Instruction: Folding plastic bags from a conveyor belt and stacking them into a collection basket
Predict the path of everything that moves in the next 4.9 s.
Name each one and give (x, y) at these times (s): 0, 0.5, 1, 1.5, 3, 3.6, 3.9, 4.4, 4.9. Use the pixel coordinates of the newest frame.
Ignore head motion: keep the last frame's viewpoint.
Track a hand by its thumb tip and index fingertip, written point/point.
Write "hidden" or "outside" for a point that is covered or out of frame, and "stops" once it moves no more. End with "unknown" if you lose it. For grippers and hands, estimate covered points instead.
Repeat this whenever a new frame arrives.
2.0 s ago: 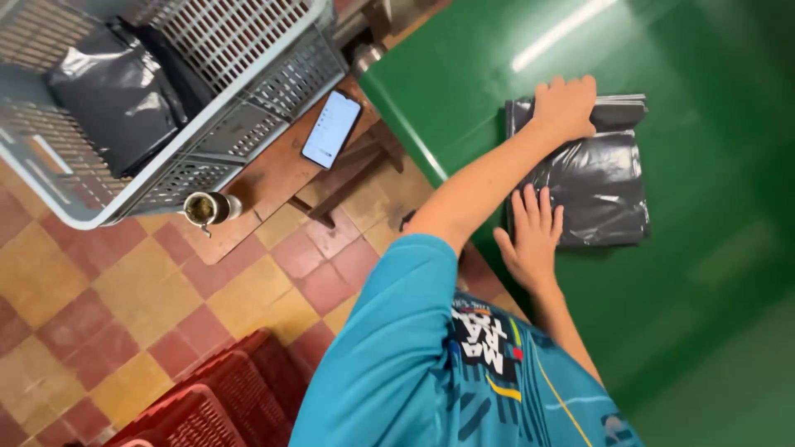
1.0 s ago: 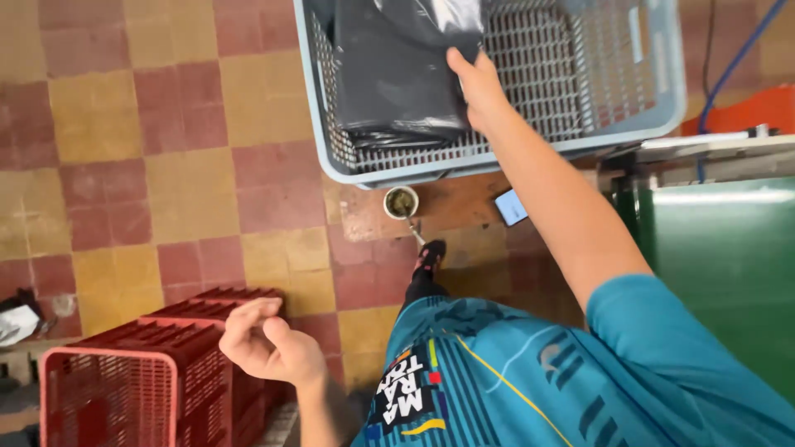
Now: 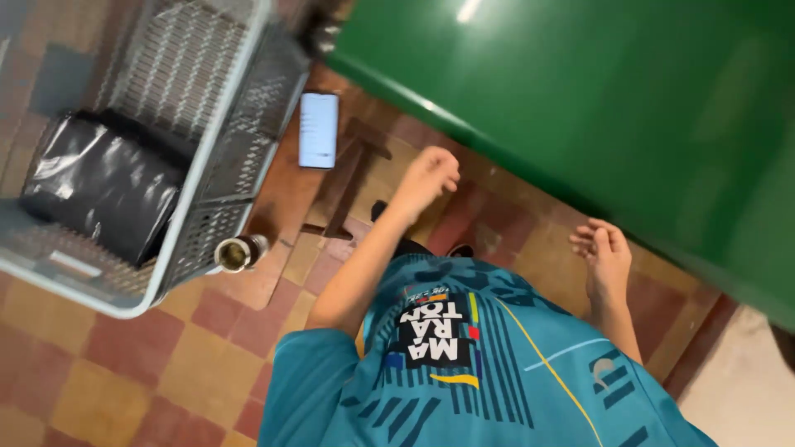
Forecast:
stack of black plastic bags: hidden outside (478, 32) (615, 26) outside outside (626, 17) (590, 55) (609, 56)
stack of black plastic bags: hidden (752, 92) (682, 160) (718, 201) stops
left hand: (451, 165)/(451, 167) (433, 135)/(434, 147) (403, 132)/(403, 137) (439, 164)/(423, 142) outside outside outside (592, 38)/outside (485, 106)/(480, 94)
right hand: (598, 230)/(590, 222) (640, 237)/(634, 230) (622, 237)/(614, 231) (653, 177)/(677, 108) outside outside (696, 112)/(704, 94) (595, 9)/outside (529, 106)/(570, 54)

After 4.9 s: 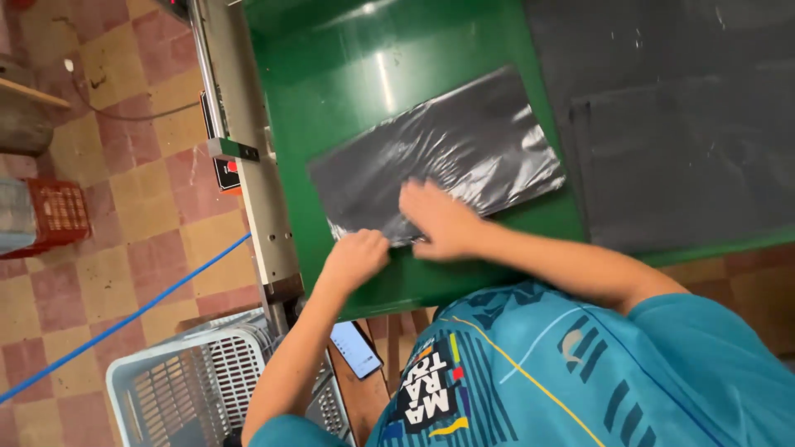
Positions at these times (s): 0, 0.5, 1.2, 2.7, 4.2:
stack of black plastic bags: (435, 159) (472, 178) (423, 196) stops
stack of black plastic bags: (671, 130) (671, 130) (603, 91) outside (634, 61)
left hand: (390, 261)/(380, 258) (399, 193)/(392, 204) (575, 135)/(551, 95) outside (573, 103)/(561, 91)
right hand: (413, 240)/(402, 193) (514, 196)/(501, 204) (740, 85)/(747, 42) outside (788, 63)/(773, 62)

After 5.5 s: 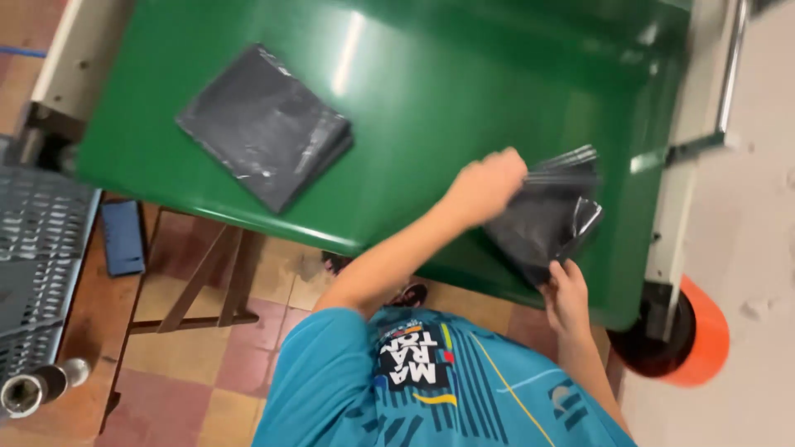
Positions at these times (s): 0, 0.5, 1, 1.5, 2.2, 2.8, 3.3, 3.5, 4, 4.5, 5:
stack of black plastic bags: (547, 217) (329, 132) (335, 193) (128, 277) (24, 423) outside stops
stack of black plastic bags: hidden hidden hidden hidden hidden hidden hidden hidden (280, 150) (232, 209) (221, 265)
stack of black plastic bags: hidden hidden hidden hidden hidden hidden hidden hidden (419, 164) (444, 231) (535, 269)
left hand: (518, 178)/(512, 170) (269, 102)/(244, 102) (289, 156)/(295, 146) outside outside (186, 362)/(158, 345) (183, 306)/(167, 288) (200, 284)/(199, 273) (232, 244)/(234, 243) (193, 244)/(211, 234) (187, 353)/(193, 333)
right hand: (551, 256)/(554, 250) (374, 164)/(380, 152) (374, 188)/(392, 144) (123, 268)/(129, 264) (5, 406)/(12, 402) (181, 259)/(184, 259) (378, 299)/(371, 296) (400, 303)/(393, 302) (417, 288)/(409, 285) (454, 287)/(466, 279) (313, 307)/(326, 284)

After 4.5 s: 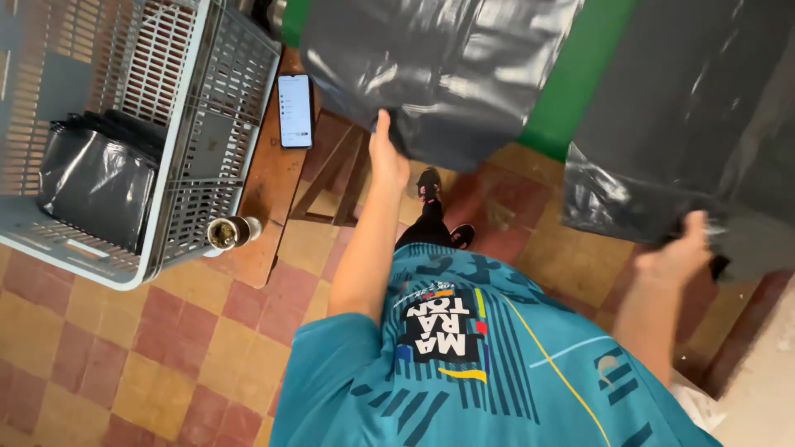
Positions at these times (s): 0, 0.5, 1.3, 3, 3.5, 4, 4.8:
stack of black plastic bags: (429, 72) (454, 125) (603, 18) (711, 25) (614, 45) (537, 91) (591, 65)
stack of black plastic bags: (689, 130) outside stops
left hand: (380, 112)/(393, 105) (402, 226)/(401, 206) (462, 15)/(433, 15) outside (471, 14)/outside (351, 193)/(342, 171) (499, 112)/(490, 88)
right hand: (699, 205)/(713, 198) (549, 196)/(566, 170) (706, 81)/(705, 78) outside (669, 141)/(657, 125) (646, 140)/(639, 114) (644, 144)/(643, 121)

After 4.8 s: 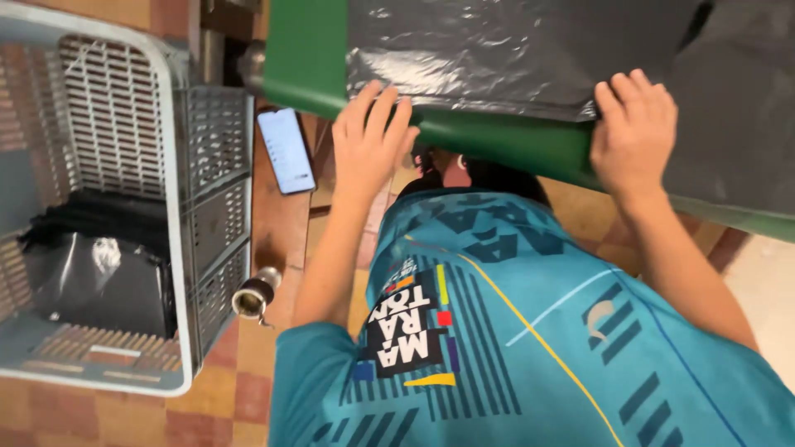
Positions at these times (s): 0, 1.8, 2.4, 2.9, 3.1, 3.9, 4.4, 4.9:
stack of black plastic bags: (509, 52) (396, 31) stops
stack of black plastic bags: (739, 106) (723, 31) (690, 148) outside outside outside outside outside
left hand: (418, 130)/(405, 101) (603, 52)/(584, 2) (515, 106)/(524, 103) outside outside outside outside outside

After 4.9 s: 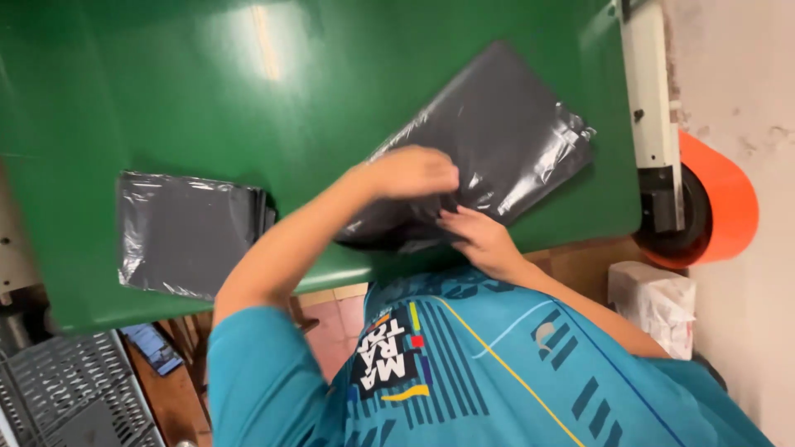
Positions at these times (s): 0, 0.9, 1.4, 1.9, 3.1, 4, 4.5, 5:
stack of black plastic bags: (478, 149) (419, 217) (181, 263) (141, 282) outside stops
stack of black plastic bags: hidden hidden hidden hidden hidden (192, 312) (163, 328) (221, 246)
stack of black plastic bags: hidden hidden hidden hidden hidden (474, 196) (494, 192) (494, 192)
left hand: (451, 191)/(441, 190) (427, 190)/(415, 183) (152, 213)/(143, 223) (190, 204)/(151, 210) outside (169, 359)/(197, 340) outside (102, 320)/(67, 314)
right hand: (455, 242)/(452, 224) (489, 207)/(493, 203) (294, 243)/(289, 241) (228, 329)/(204, 299) outside (447, 306)/(443, 287) (334, 334)/(334, 290) (360, 295)/(361, 286)

